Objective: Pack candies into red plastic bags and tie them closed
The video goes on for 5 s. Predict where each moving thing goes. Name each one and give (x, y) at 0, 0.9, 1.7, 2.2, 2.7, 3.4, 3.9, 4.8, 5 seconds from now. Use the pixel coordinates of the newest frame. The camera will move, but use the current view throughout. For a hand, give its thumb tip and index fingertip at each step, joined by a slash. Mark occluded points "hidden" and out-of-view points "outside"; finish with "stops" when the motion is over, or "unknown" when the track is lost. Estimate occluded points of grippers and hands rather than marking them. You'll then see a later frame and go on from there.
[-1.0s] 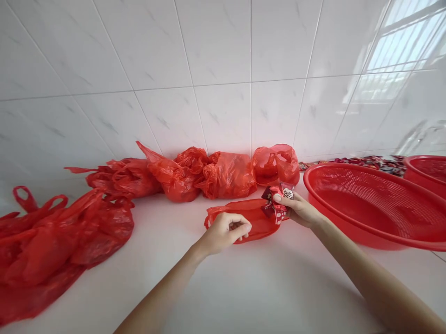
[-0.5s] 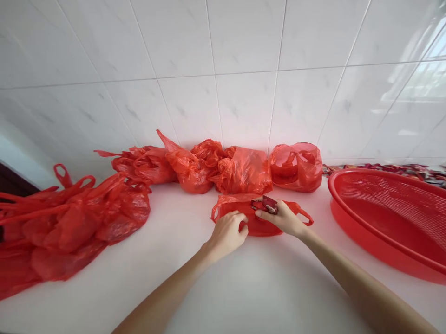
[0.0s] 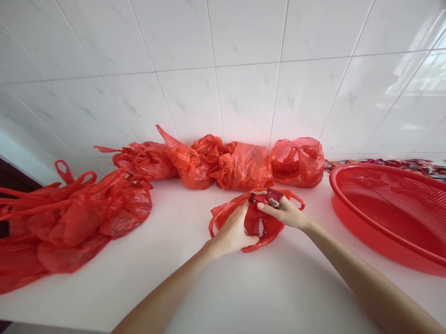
red plastic bag: (251, 221) (251, 224) (253, 225) (253, 225) (253, 225) (253, 225) (253, 219) (273, 220) (270, 233)
handful of wrapped candies: (266, 206) (250, 212) (256, 218) (257, 216) (261, 216) (256, 221) (256, 221) hidden hidden
left hand: (257, 236)/(258, 199) (239, 212)/(244, 197) (256, 215)/(253, 201) (258, 216)/(259, 215) (261, 217)/(260, 216) (242, 207)/(246, 199) (225, 217)/(230, 210) (205, 159)/(203, 149) (224, 165)/(222, 151)
right hand: (258, 204)/(249, 196) (258, 211)/(258, 213) (263, 217)/(265, 218) (264, 218)/(264, 217) (269, 214)/(272, 215) (264, 218)/(260, 206) (286, 213)/(285, 186) (327, 147)/(329, 144) (334, 142)/(321, 137)

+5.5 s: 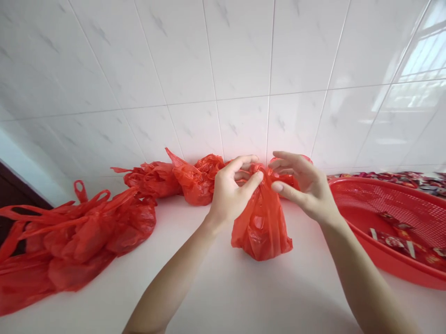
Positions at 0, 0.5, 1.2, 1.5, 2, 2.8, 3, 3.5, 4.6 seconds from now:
red plastic bag: (262, 223) (252, 205) (268, 207) (266, 211) (260, 219) (256, 227) (257, 230) (256, 231) (262, 218)
left hand: (264, 172)/(262, 160) (237, 167)/(228, 150) (235, 182)/(237, 161) (238, 181)/(239, 165) (252, 186)/(254, 188) (252, 196)/(242, 206) (254, 200)/(248, 205) (258, 189)/(259, 199) (248, 185)/(249, 186)
right hand: (270, 186)/(269, 157) (285, 171)/(274, 180) (297, 155)/(295, 164) (290, 157)/(289, 169) (257, 182)/(265, 195) (267, 202)/(255, 198) (268, 202)/(254, 197) (268, 203)/(263, 191) (286, 185)/(289, 190)

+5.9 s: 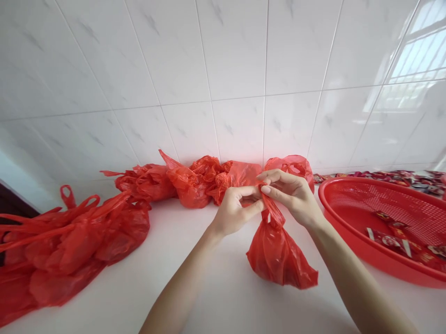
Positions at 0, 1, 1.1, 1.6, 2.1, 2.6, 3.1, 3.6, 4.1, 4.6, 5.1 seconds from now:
red plastic bag: (278, 252) (193, 195) (176, 200) (167, 217) stops
red plastic bag: hidden hidden hidden hidden hidden hidden (282, 176) (279, 174) (281, 196) (273, 207) (271, 203)
left hand: (269, 202)/(268, 208) (151, 160)/(148, 158) (140, 164)/(134, 157) (183, 182)/(175, 182) (202, 187)/(199, 180) (308, 225)/(314, 226) (288, 176)/(284, 170) (276, 157)/(273, 159) (279, 197)/(275, 195) (251, 193)/(244, 190) (247, 186)/(243, 186)
right hand: (264, 186)/(265, 187) (264, 194)/(257, 175) (270, 188)/(264, 173) (285, 178)/(280, 173) (271, 234)/(269, 232) (273, 245)/(274, 246) (278, 232)/(275, 228) (287, 218)/(286, 205) (288, 214)/(290, 198) (303, 205)/(296, 212) (291, 213)/(304, 195)

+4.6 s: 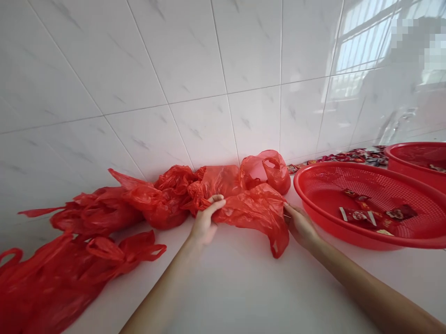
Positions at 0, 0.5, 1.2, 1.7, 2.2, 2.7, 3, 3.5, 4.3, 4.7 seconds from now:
red plastic bag: (252, 210) (250, 206) (251, 215) (256, 236) (258, 245) (249, 231) (249, 247) (246, 234) (240, 227) (248, 228)
left hand: (226, 202)/(219, 199) (220, 194)/(216, 195) (218, 210)/(213, 191) (230, 235)/(235, 236) (252, 238)/(263, 242) unknown
right hand: (281, 201)/(277, 208) (271, 212)/(281, 190) (276, 207)/(280, 200) (270, 216)/(267, 216) (271, 219)/(266, 221) (279, 206)/(272, 203) (266, 236)/(258, 237) (266, 242)/(279, 251) (260, 240)/(252, 238) (263, 236)/(263, 242)

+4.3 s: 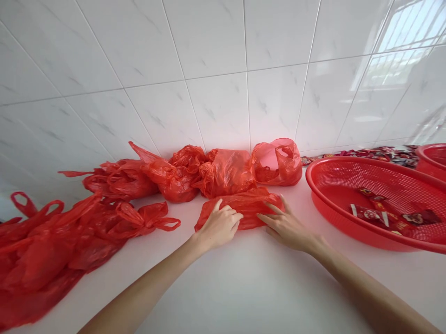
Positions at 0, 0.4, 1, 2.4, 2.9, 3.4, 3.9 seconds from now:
red plastic bag: (245, 209) (253, 211) (253, 220) (262, 223) (260, 220) stops
left hand: (236, 219)/(240, 224) (238, 212)/(237, 216) (238, 237)/(228, 234) (249, 230)/(252, 229) (244, 237)/(242, 234) (242, 234)/(247, 232) (239, 227)/(243, 228)
right hand: (263, 223)/(256, 220) (266, 219)/(265, 226) (270, 227)/(273, 219) (275, 219)/(270, 217) (282, 235)/(276, 224) (276, 225)/(269, 214) (279, 229)/(275, 221)

